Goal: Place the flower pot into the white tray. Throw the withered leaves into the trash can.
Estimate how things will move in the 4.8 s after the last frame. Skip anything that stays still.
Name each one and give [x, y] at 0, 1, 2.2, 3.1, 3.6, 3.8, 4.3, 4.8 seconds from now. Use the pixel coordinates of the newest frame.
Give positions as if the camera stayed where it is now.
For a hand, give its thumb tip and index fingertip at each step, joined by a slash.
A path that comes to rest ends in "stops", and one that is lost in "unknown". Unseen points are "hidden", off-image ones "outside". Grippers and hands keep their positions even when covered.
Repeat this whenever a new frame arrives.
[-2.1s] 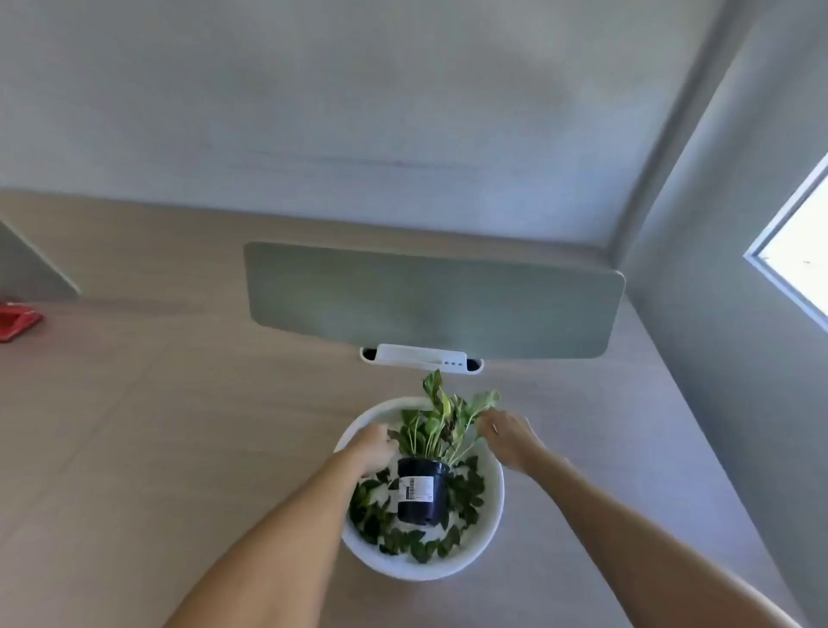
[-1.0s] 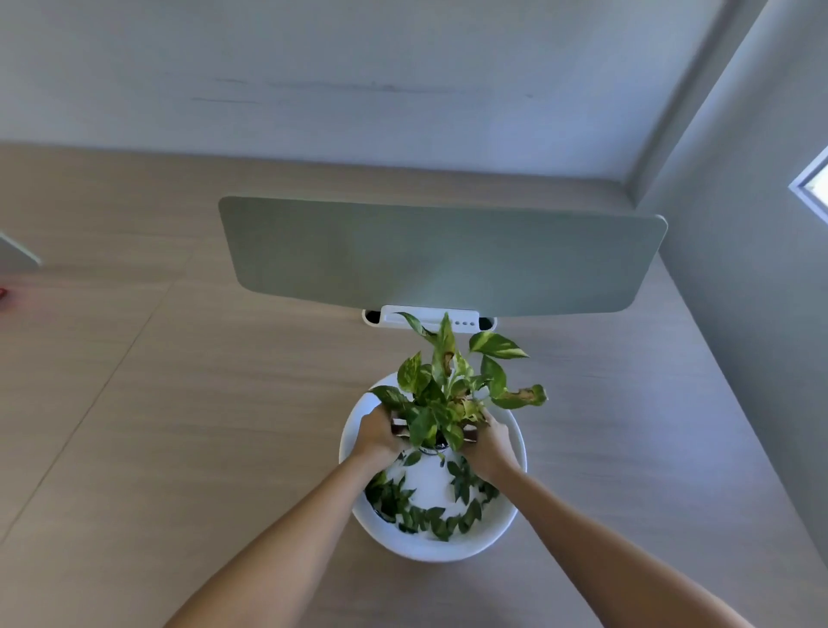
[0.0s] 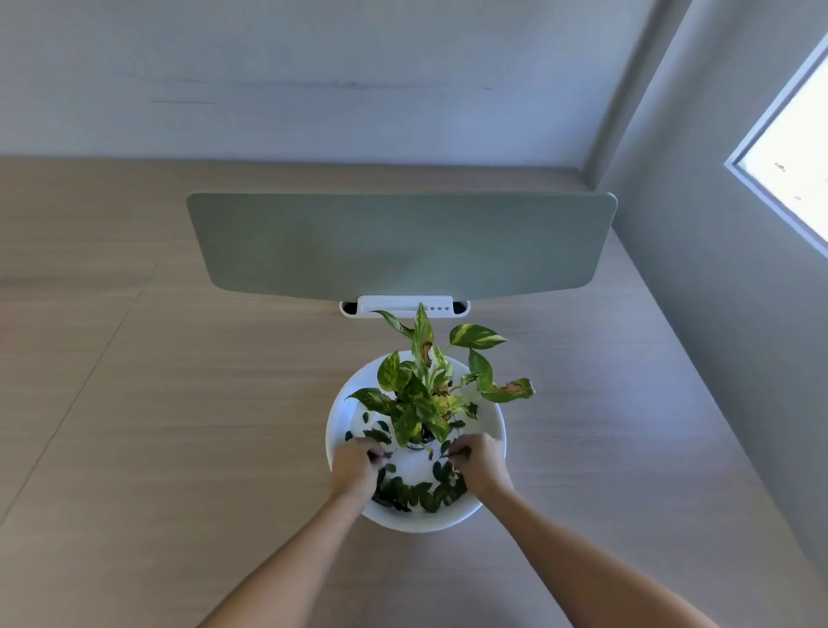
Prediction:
handful of loose leaves: [378, 454] outside hidden hidden hidden hidden hidden hidden
handful of loose leaves: [455, 452] outside hidden hidden hidden hidden hidden hidden
handful of loose leaves: [391, 491] [391, 491] [391, 491] [395, 486] [378, 453] [402, 470] outside outside
handful of loose leaves: [449, 486] [449, 486] [449, 486] [436, 479] [457, 467] [482, 467] outside outside
left hand: [380, 458]/[384, 458] outside outside [398, 504]/[391, 460] [395, 467]/[392, 460] [417, 463]/[417, 455] outside outside
right hand: [459, 457]/[449, 455] outside outside [424, 507]/[438, 454] [447, 471]/[447, 469] [479, 469]/[486, 467] outside outside

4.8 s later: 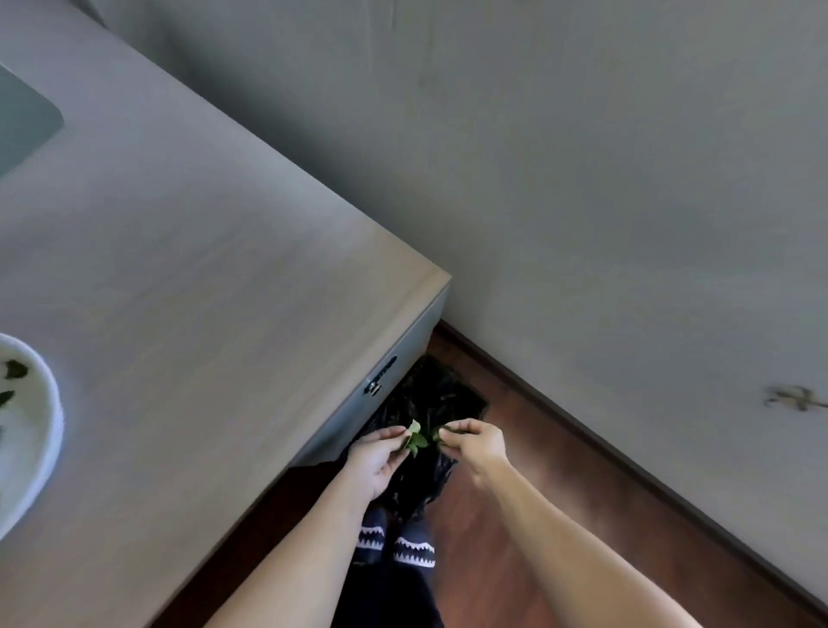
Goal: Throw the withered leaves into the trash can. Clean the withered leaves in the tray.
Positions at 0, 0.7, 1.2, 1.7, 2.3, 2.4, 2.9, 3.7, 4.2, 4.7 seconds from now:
handful of loose leaves: outside outside outside outside outside outside outside outside outside [374, 435]
handful of loose leaves: [9, 381] [9, 381] [9, 381] [9, 381] [17, 431] [18, 440] [26, 485] outside [64, 431] [426, 414]
left hand: [407, 444]/[406, 436] [411, 414]/[408, 402] [177, 440]/[178, 420] outside outside outside outside outside outside [376, 454]/[369, 445]
right hand: [439, 437]/[446, 433] [445, 397]/[444, 390] [267, 311]/[264, 304] outside outside [24, 444]/[3, 438] [8, 461]/outside outside [53, 436]/[47, 428] [422, 411]/[431, 406]

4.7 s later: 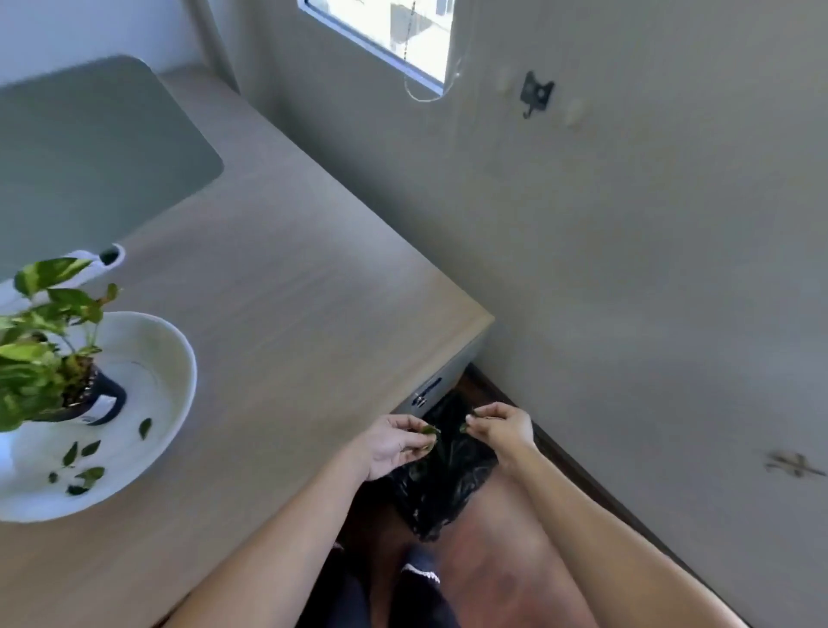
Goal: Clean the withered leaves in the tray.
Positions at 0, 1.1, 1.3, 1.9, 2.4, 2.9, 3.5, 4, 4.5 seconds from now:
few small leaves: [81, 470] [81, 470] [81, 470] [81, 470] [81, 470] [77, 461] [52, 459] hidden hidden
small leaf scraps: [145, 427] [145, 427] [145, 427] [145, 427] hidden hidden [88, 451] [150, 413] hidden
left hand: [429, 446]/[426, 435] [397, 414]/[402, 412] [277, 420]/[278, 422] [92, 443]/[59, 448] [57, 470]/[44, 468] [72, 474]/[59, 479] [30, 467]/[50, 462] outside [6, 465]/[19, 465]
right hand: [465, 421]/[474, 417] [453, 370]/[450, 367] [357, 356]/[355, 356] [146, 429]/[138, 419] [169, 419]/[175, 412] [152, 429]/[154, 434] [95, 445]/[92, 451] [149, 413]/[153, 412] [151, 426]/[155, 429]

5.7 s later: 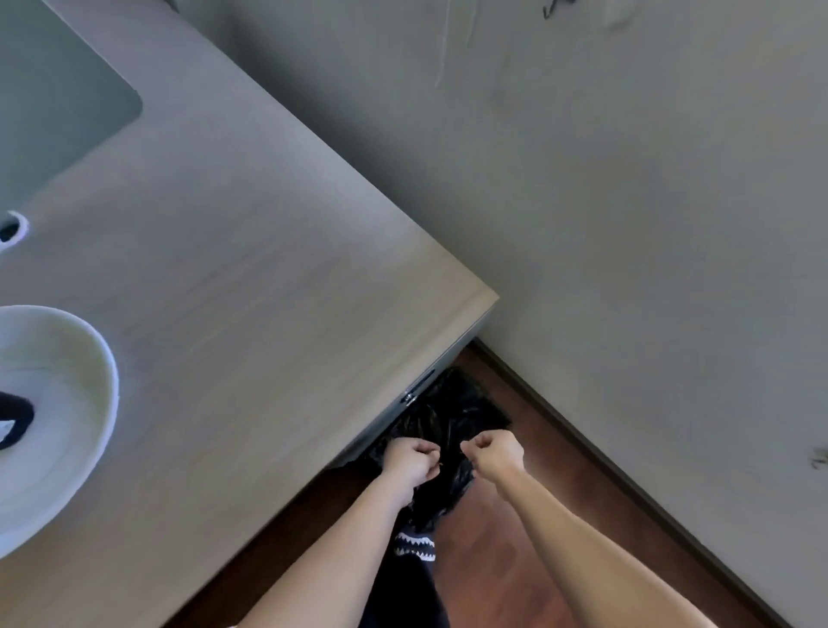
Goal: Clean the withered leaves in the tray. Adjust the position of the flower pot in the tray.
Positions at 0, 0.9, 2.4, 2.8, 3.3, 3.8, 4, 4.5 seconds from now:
left hand: [436, 459]/[443, 455] [333, 399]/[338, 389] outside outside outside outside outside outside
right hand: [464, 443]/[468, 456] [409, 352]/[408, 369] outside/[22, 470] outside/[9, 453] outside/[14, 447] [85, 400]/[79, 417] [208, 384]/[205, 398] [74, 415]/[69, 438]

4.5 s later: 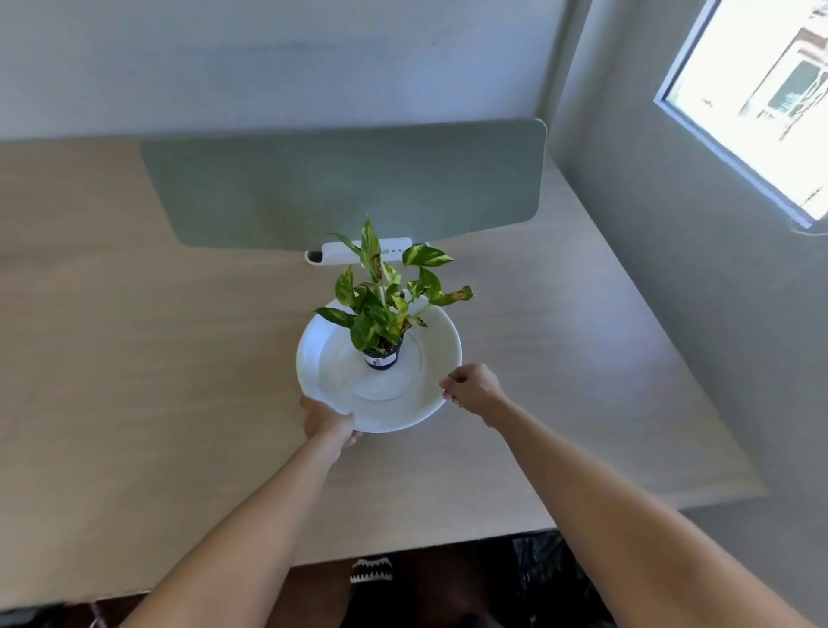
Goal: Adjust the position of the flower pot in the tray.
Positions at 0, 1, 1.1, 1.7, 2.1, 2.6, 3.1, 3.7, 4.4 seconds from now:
right hand: [447, 381]/[445, 393] [413, 372]/[418, 372] [412, 374]/[419, 370] [409, 373]/[415, 374] [406, 366]/[415, 365] [419, 357]/[418, 359] [428, 367]/[424, 374] [413, 374]/[421, 369] [482, 376]/[480, 375]

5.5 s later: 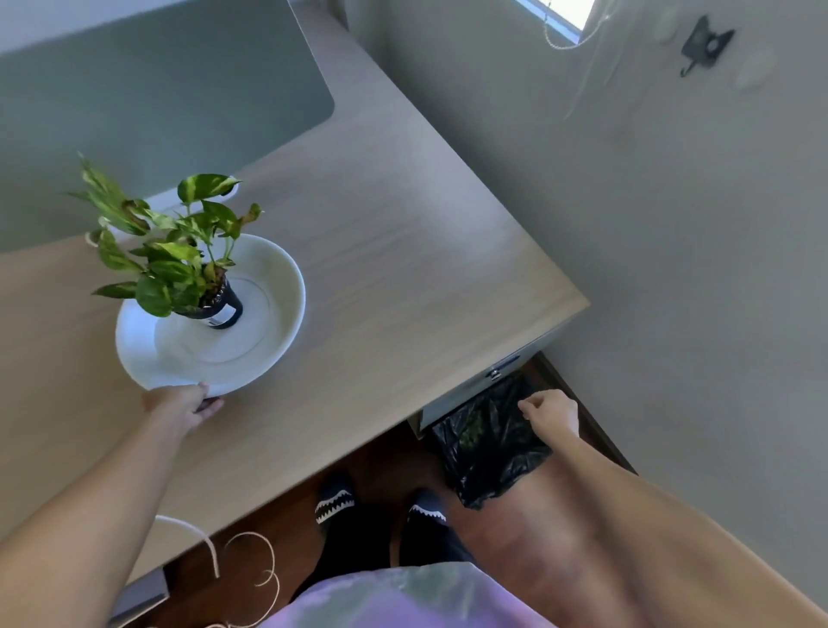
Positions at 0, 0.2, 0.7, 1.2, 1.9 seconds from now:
round white tray: [212, 325] [212, 325] [212, 325] [222, 328] [182, 277]
left hand: [207, 386]/[201, 381] [207, 389]/[205, 385] [208, 396]/[208, 388] [153, 370]/[155, 370] [92, 308]/[110, 315]
right hand: [523, 406]/[519, 409] [516, 405]/[517, 408] [523, 382]/[525, 395] [282, 329]/[301, 332] [227, 284]/[231, 289]

